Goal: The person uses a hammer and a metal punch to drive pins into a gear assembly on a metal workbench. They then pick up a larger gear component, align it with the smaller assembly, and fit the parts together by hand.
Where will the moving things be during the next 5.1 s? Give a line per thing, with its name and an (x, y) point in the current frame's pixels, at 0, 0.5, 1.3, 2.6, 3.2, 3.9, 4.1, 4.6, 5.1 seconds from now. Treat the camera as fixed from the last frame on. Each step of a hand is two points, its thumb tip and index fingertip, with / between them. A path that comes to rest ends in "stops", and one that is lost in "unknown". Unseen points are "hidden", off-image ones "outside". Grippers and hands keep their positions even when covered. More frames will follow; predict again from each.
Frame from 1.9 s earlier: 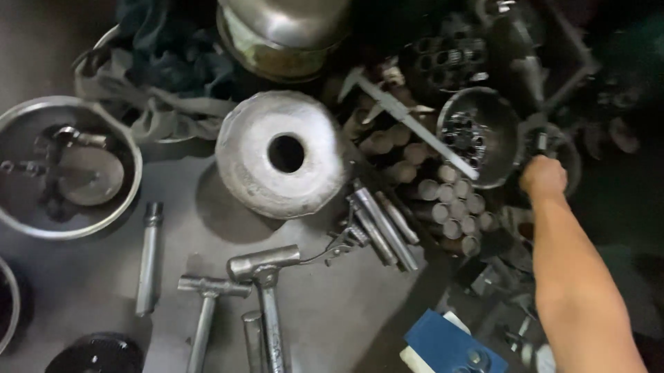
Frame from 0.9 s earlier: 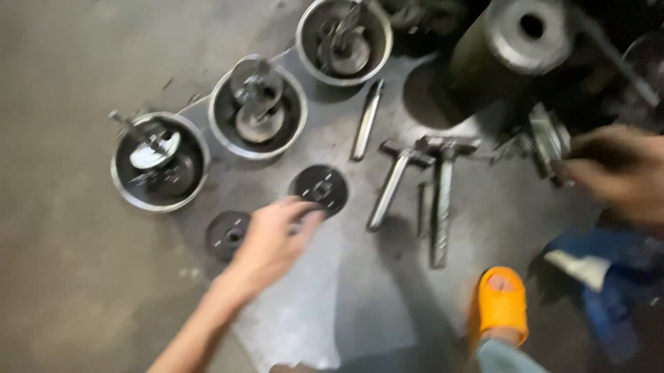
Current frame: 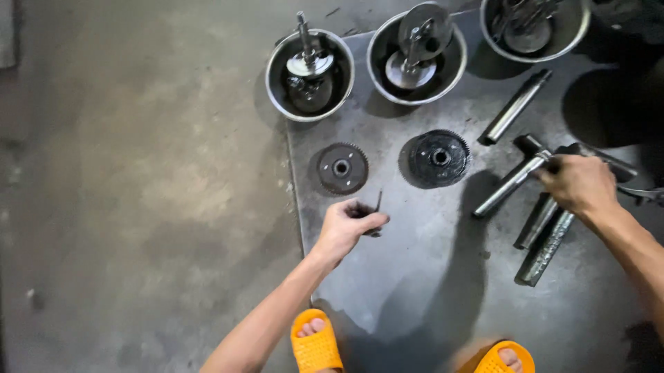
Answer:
small steel hammer: (522, 173) (529, 174) (457, 234) (404, 226) (415, 219) (419, 223) (408, 225) (394, 227) (435, 218)
left hand: (382, 217)/(377, 219) (377, 225)/(371, 220) (371, 222)/(362, 207) (373, 226)/(374, 221) (372, 228)/(374, 218) (376, 230)/(373, 218) (377, 228)/(373, 219) (376, 231)/(374, 220) (376, 225)/(372, 219)
right hand: (540, 172)/(550, 174) (524, 175)/(535, 184) (449, 248)/(460, 252) (401, 234)/(403, 224) (410, 227)/(415, 231) (416, 232)/(424, 240) (405, 233)/(412, 230) (397, 237)/(397, 216) (428, 225)/(440, 241)

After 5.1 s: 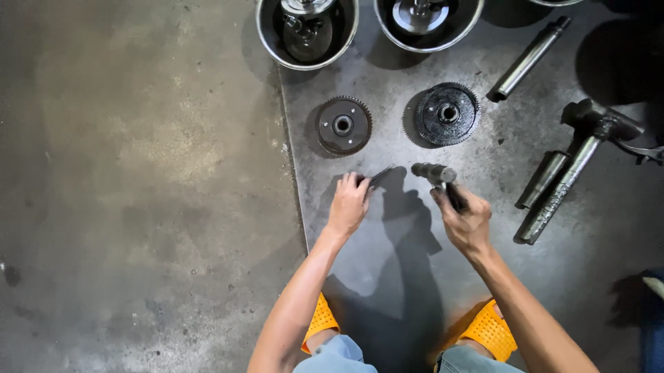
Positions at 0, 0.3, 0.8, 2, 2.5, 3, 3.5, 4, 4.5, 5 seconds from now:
small steel hammer: (441, 180) (416, 179) (406, 171) (465, 231) (462, 220) (462, 220) (463, 222) (530, 151) (512, 161) (508, 157)
thin metal punch: (372, 178) (373, 171) (370, 169) (373, 186) (354, 163) (389, 148) (430, 133) (438, 146) (432, 141) (437, 144)
black toothed gear assembly: (447, 114) (447, 114) (447, 114) (447, 114) (433, 107) (423, 133) stops
left hand: (374, 187)/(370, 181) (371, 182)/(368, 173) (364, 178)/(368, 168) (369, 200)/(368, 188) (363, 167)/(356, 164) (403, 147)/(397, 140) (438, 136)/(442, 135) (439, 145)/(447, 144) (436, 148)/(441, 150) (435, 152)/(439, 153)
right hand: (432, 188)/(443, 204) (409, 189)/(416, 181) (403, 183)/(408, 165) (455, 236)/(457, 223) (418, 133)/(463, 92) (457, 146)/(479, 120) (465, 243)/(468, 228) (509, 185)/(514, 175) (495, 183)/(505, 157) (491, 179)/(501, 158)

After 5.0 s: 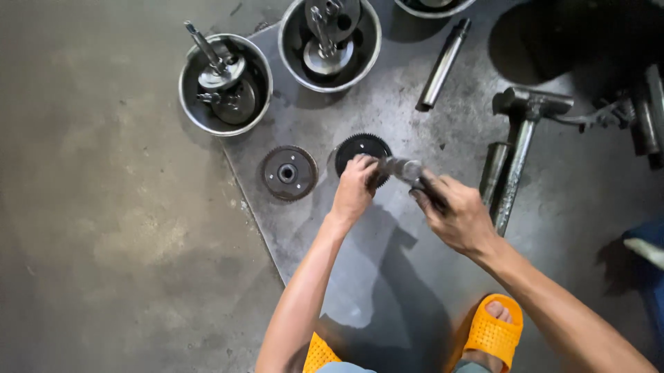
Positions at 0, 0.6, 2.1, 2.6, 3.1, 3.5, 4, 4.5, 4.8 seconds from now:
small steel hammer: (412, 176) (411, 179) (376, 117) (376, 137) (368, 139) (388, 139) (363, 164) (352, 164) (349, 171)
thin metal punch: (376, 166) (377, 169) (347, 142) (351, 143) (352, 145) (327, 153) (338, 168) stops
left hand: (376, 174)/(379, 174) (379, 175)/(380, 173) (351, 143)/(352, 138) (352, 145)/(355, 146) (353, 150)/(359, 141) (334, 153)/(339, 147) (338, 169)/(342, 163) stops
right hand: (417, 193)/(418, 173) (417, 193)/(412, 170) (382, 150)/(388, 141) (379, 156)/(383, 140) (380, 159)/(379, 142) (390, 165)/(401, 171) (373, 183)/(385, 191) (368, 183)/(366, 163) (366, 187)/(368, 175)

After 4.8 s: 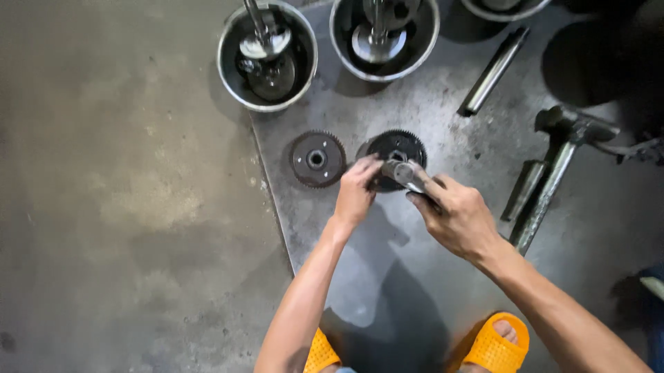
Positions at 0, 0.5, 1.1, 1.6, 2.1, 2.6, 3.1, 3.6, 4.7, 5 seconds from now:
small steel hammer: (410, 178) (422, 184) (413, 184) (398, 177) (355, 181) (344, 187) (368, 182) (347, 183) stops
thin metal punch: (378, 169) (376, 169) (374, 171) (314, 175) (325, 179) (324, 176) (333, 173) (325, 171) (327, 176) (328, 179)
left hand: (378, 172)/(383, 168) (377, 173)/(384, 169) (376, 173)/(383, 166) (323, 176)/(323, 174) (327, 181)/(330, 176) (330, 181)/(334, 182) (332, 178)/(336, 172) (334, 180)/(335, 171) (335, 179)/(335, 181) (337, 179)/(337, 178)
right hand: (416, 196)/(419, 184) (423, 203)/(423, 187) (417, 202)/(415, 178) (398, 200)/(403, 196) (362, 202)/(366, 198) (351, 208)/(348, 193) (363, 205)/(367, 192) (355, 202)/(354, 185) (351, 206)/(351, 195) (356, 204)/(354, 182)

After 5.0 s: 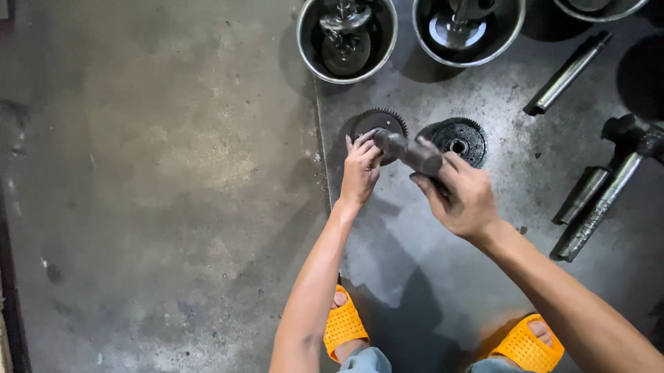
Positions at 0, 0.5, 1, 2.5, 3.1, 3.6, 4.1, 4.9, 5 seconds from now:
small steel hammer: (413, 155) (407, 159) (420, 135) (375, 121) (374, 117) (372, 131) (427, 103) (427, 109) (425, 102)
thin metal punch: (378, 151) (380, 154) (340, 135) (352, 136) (353, 137) (353, 140) (349, 120) (380, 122) (383, 122)
left hand: (386, 152)/(387, 151) (383, 166)/(387, 150) (345, 134)/(353, 131) (355, 138)/(356, 133) (354, 142)/(358, 133) (356, 141)/(360, 136) (359, 124)/(362, 112) (383, 121)/(385, 117) (383, 121)/(386, 115)
right hand: (417, 174)/(420, 152) (416, 179)/(409, 153) (413, 157)/(418, 157) (375, 142)/(382, 136) (380, 139)/(378, 117) (373, 150)/(378, 144) (420, 132)/(426, 129) (424, 131)/(430, 131) (425, 125)/(430, 127)

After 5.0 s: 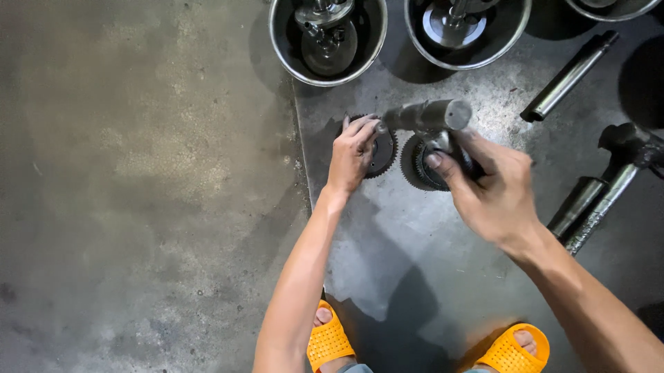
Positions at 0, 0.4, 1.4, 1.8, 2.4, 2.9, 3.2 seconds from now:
small steel hammer: (434, 123) (407, 117) (414, 128) (412, 136) (399, 128) (402, 136) (400, 137)
thin metal punch: (378, 130) (376, 133) (374, 136) (375, 140) (373, 142) stops
left hand: (378, 128)/(382, 122) (374, 142)/(377, 126) (378, 134)/(380, 130) (379, 139)/(381, 135) (377, 143)/(380, 139) stops
right hand: (432, 150)/(439, 152) (421, 152)/(422, 116) (416, 171)/(424, 161) (413, 176)/(428, 174) (417, 166)/(416, 143) (407, 172)/(416, 173) (413, 175)/(413, 149)

